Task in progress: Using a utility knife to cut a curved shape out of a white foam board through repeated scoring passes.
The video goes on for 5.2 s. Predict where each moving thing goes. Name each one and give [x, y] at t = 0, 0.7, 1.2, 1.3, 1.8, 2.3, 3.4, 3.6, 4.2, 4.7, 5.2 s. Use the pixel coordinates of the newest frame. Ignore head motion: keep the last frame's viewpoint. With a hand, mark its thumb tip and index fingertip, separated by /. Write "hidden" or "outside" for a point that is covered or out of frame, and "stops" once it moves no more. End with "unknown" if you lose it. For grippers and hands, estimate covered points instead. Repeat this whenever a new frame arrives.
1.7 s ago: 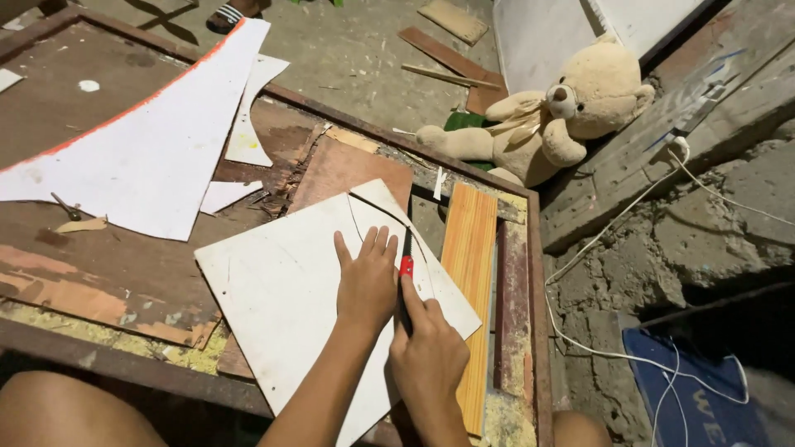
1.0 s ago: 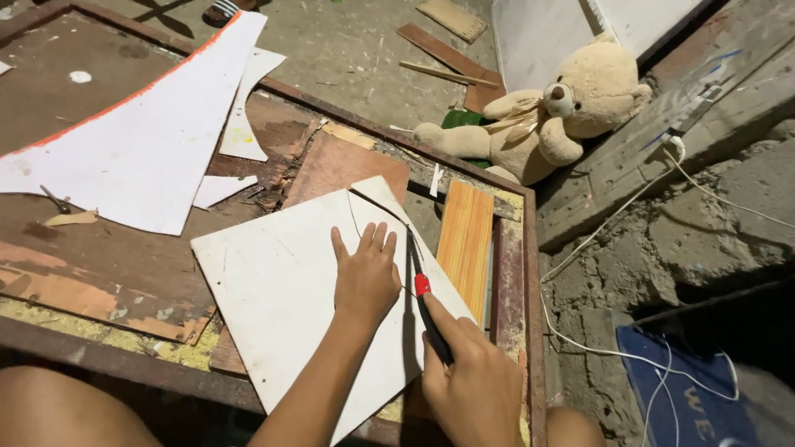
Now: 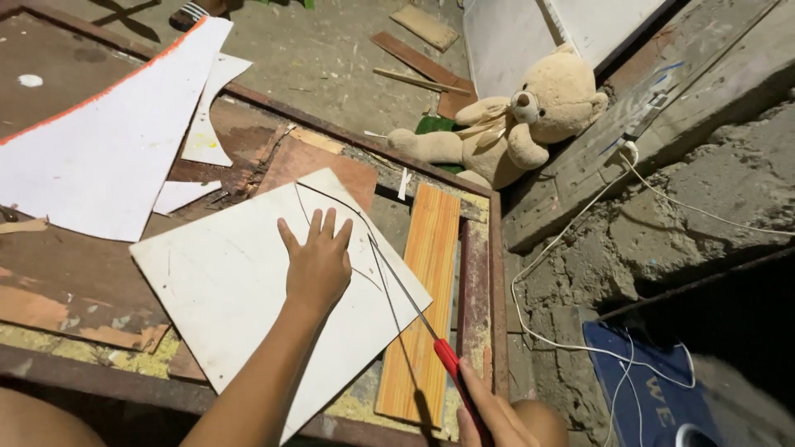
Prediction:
small saw with red and black handle: [445, 354] [440, 352] [441, 363] [440, 365] [448, 349] [450, 339] [438, 321] [410, 310] [377, 248] [377, 264] [377, 286]
square white foam board with curved line: [286, 292] [279, 287] [279, 283] [277, 292] [275, 291] [275, 287] [272, 289] [277, 293] [267, 285] [272, 289] [277, 294]
left hand: [339, 250]/[347, 222] [361, 255]/[354, 221] [363, 253]/[356, 221] [362, 254]/[356, 222] [359, 251]/[357, 221] [360, 251]/[357, 221] [360, 253]/[356, 222] [359, 254]/[356, 223] [359, 253]/[354, 226] [359, 258]/[363, 230] [360, 257]/[357, 224]
right hand: [464, 404]/[465, 356] [460, 411]/[456, 364] [465, 421]/[451, 366] [460, 412]/[452, 358] [471, 405]/[466, 346] [467, 392]/[462, 338] [456, 369]/[443, 317] [423, 340]/[409, 298] [382, 268]/[382, 244] [373, 294]/[379, 263] [373, 327]/[378, 286]

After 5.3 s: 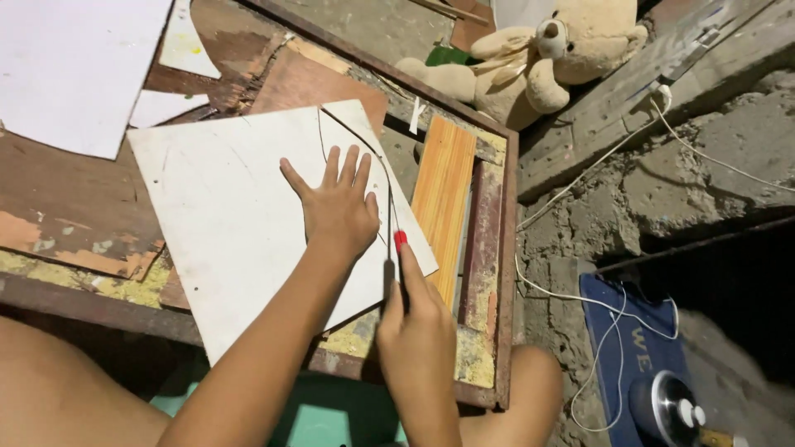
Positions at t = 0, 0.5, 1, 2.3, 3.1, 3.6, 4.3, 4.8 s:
small saw with red and black handle: [400, 238] [430, 293] [395, 196] [400, 229] [442, 290] [408, 209] [415, 180] [466, 202]
square white foam board with curved line: [281, 227] [284, 231] [280, 222] [284, 232] [287, 226] [285, 227] [290, 213] [288, 223]
left hand: [372, 193]/[366, 156] [375, 193]/[368, 155] [371, 196]/[367, 160] [370, 191]/[361, 150] [377, 191]/[373, 153] [376, 191]/[373, 156] [386, 202]/[382, 168] [386, 202]/[379, 163]
right hand: [396, 290]/[405, 241] [436, 348]/[446, 293] [394, 219]/[400, 195] [394, 273]/[401, 228] [455, 343]/[459, 296] [414, 238]/[415, 208] [423, 194]/[423, 173] [495, 223]/[486, 194]

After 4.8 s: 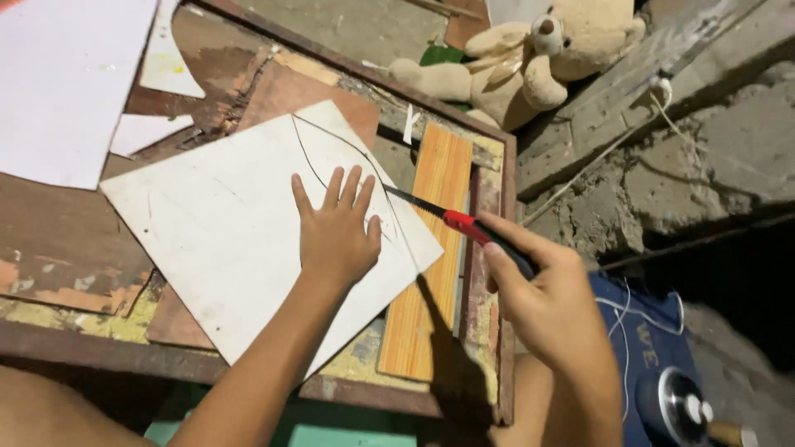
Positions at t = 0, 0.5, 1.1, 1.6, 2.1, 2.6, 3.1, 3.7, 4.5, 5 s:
small saw with red and black handle: [458, 222] [470, 224] [455, 202] [398, 196] [395, 190] [465, 211] [459, 215] [457, 219] [455, 211] [398, 215]
right hand: [489, 246]/[479, 212] [503, 248]/[480, 215] [483, 206]/[461, 188] [410, 197]/[400, 188] [398, 206]/[389, 186] [486, 225]/[470, 201] [479, 227]/[460, 199] [490, 223]/[468, 203] [478, 217]/[453, 197] [405, 226]/[392, 209]

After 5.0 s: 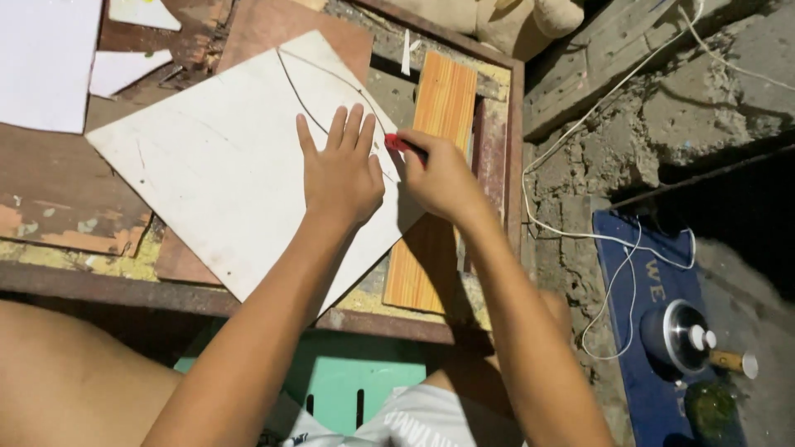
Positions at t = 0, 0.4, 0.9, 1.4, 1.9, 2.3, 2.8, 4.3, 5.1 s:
small saw with red and black handle: [396, 143] [394, 126] [453, 146] [405, 150] [390, 112] [389, 112] [386, 115] [418, 156] [405, 123]
square white foam board with curved line: [267, 176] [272, 181] [271, 178] [263, 178] [271, 175] [260, 179] [267, 179] [294, 177] [269, 175]
left hand: [374, 155]/[371, 118] [373, 154]/[371, 114] [375, 152]/[369, 110] [372, 155]/[371, 117] [369, 153]/[369, 113] [366, 146]/[361, 107] [369, 147]/[364, 108] [392, 170]/[391, 155] [377, 150]/[370, 111]
right hand: [404, 154]/[389, 138] [408, 116]/[401, 103] [475, 160]/[457, 133] [406, 155]/[401, 141] [404, 104]/[400, 99] [404, 117]/[396, 102] [400, 109]/[394, 102] [428, 164]/[424, 143] [426, 146]/[412, 126]

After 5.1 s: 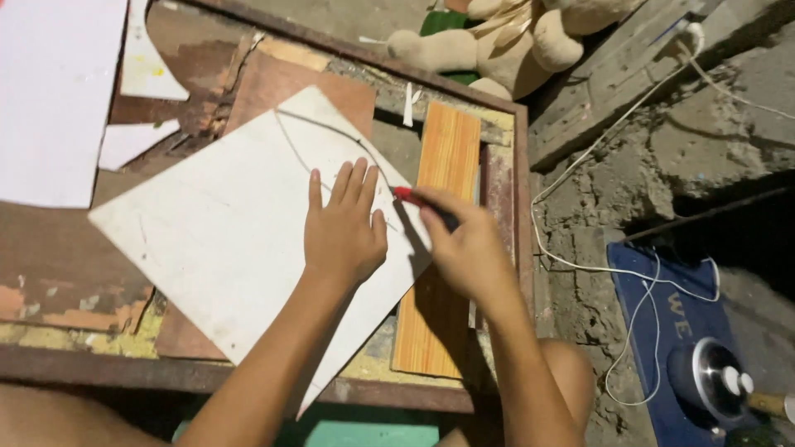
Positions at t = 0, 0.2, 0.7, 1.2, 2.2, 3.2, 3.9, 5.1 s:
small saw with red and black handle: [406, 194] [410, 190] [411, 203] [419, 215] [421, 186] [423, 201] [403, 201] [432, 263]
square white foam board with curved line: [271, 242] [275, 242] [275, 232] [278, 241] [282, 240] [279, 246] [287, 233] [282, 235]
right hand: [428, 216]/[414, 196] [431, 202]/[423, 183] [428, 220]/[408, 204] [440, 255]/[434, 195] [494, 166]/[473, 193] [484, 202]/[473, 222] [463, 251]/[422, 231] [442, 285]/[431, 248]

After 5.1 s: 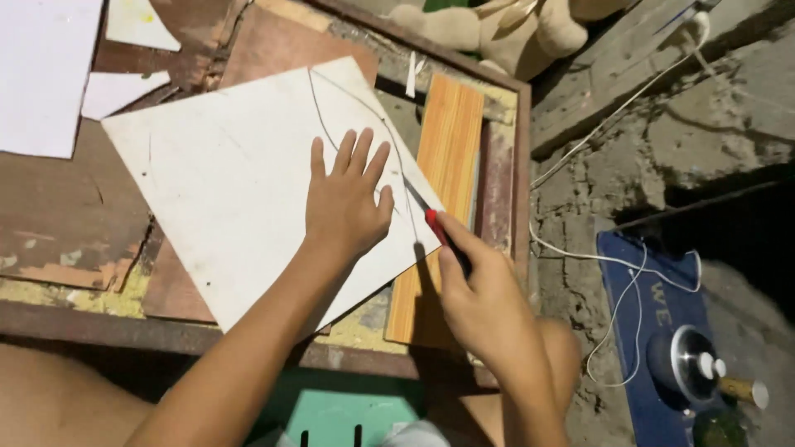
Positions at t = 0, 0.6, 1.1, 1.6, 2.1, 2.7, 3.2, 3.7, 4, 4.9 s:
small saw with red and black handle: [434, 220] [457, 206] [445, 216] [432, 217] [420, 207] [420, 186] [436, 176] [435, 216] [427, 229] [433, 224]
square white foam board with curved line: [278, 196] [269, 211] [270, 200] [274, 201] [283, 204] [275, 210] [279, 213] [273, 210] [271, 209] [276, 201]
right hand: [444, 241]/[432, 205] [473, 234]/[463, 196] [464, 251]/[448, 212] [446, 242]/[446, 207] [430, 229]/[431, 200] [423, 208]/[422, 181] [449, 191]/[438, 167] [450, 248]/[448, 210] [443, 260]/[437, 222] [446, 264]/[440, 233]

